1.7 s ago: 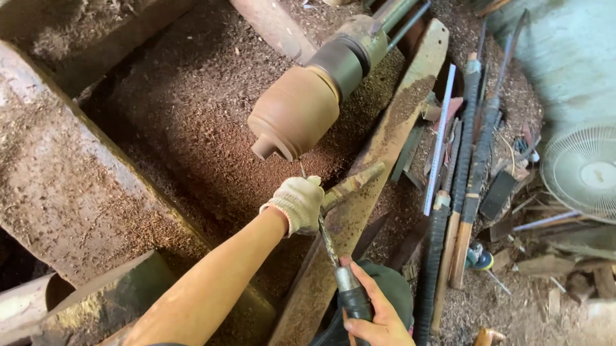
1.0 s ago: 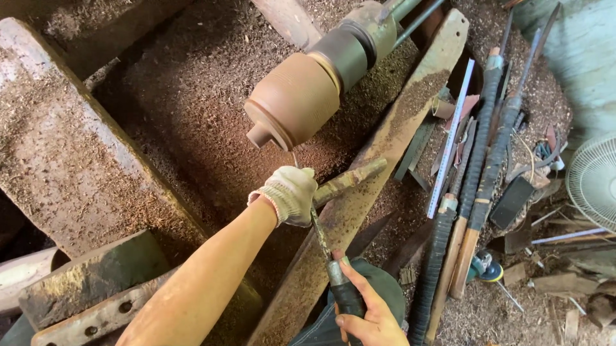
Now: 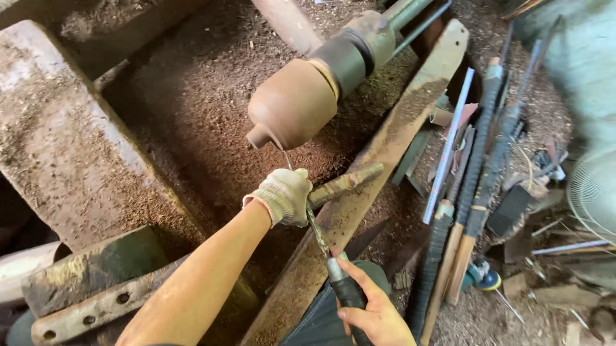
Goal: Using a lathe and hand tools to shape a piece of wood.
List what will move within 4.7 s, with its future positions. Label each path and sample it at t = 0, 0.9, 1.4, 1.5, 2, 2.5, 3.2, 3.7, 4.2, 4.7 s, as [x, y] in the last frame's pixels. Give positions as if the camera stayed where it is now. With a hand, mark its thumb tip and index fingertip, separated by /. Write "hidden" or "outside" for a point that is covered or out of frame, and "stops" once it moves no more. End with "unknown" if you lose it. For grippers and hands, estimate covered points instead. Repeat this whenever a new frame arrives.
long turning chisel with black-wrapped handle: [328, 255] [320, 259] [327, 255] [327, 254] [332, 253] [334, 250] [317, 261] [316, 259] [327, 253] [333, 249]
left hand: [295, 216]/[293, 200] [292, 213]/[297, 192] [298, 217]/[296, 195] [299, 218]/[295, 196] [301, 221]/[294, 197] [304, 220]/[294, 196] [299, 217]/[302, 193] [298, 218]/[304, 190] [298, 219]/[299, 195] [305, 225]/[297, 196]
right hand: [340, 317]/[337, 262] [324, 321]/[332, 271] [339, 319]/[338, 266] [340, 318]/[339, 266] [347, 315]/[343, 263] [351, 308]/[346, 260] [318, 323]/[328, 276] [313, 317]/[325, 270] [337, 311]/[339, 264] [349, 305]/[346, 256]

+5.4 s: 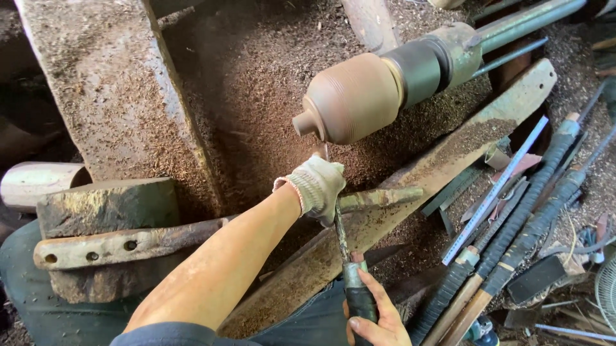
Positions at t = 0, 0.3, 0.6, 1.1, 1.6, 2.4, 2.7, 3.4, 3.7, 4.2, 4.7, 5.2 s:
long turning chisel with black-wrapped handle: [346, 259] [347, 258] [348, 257] [348, 249] [345, 264] [341, 259] [347, 258] [360, 257] [358, 255] [345, 261] [348, 260] [358, 258]
wooden tool rest bar with holes on a block: [212, 230] [212, 230] [212, 230] [212, 230] [222, 219] [212, 239] stops
left hand: [323, 226]/[319, 195] [325, 226]/[320, 196] [324, 226]/[323, 195] [327, 222]/[328, 186] [240, 240]/[198, 222] [329, 216]/[325, 195] stops
right hand: [353, 322]/[359, 270] [354, 320]/[359, 268] [356, 318]/[361, 269] [354, 305]/[360, 257] [363, 316]/[365, 274] [336, 323]/[363, 262] [347, 325]/[367, 263] [371, 328]/[376, 261] [366, 324]/[374, 259] [343, 326]/[364, 269] [346, 328]/[365, 267] [365, 325]/[375, 266]

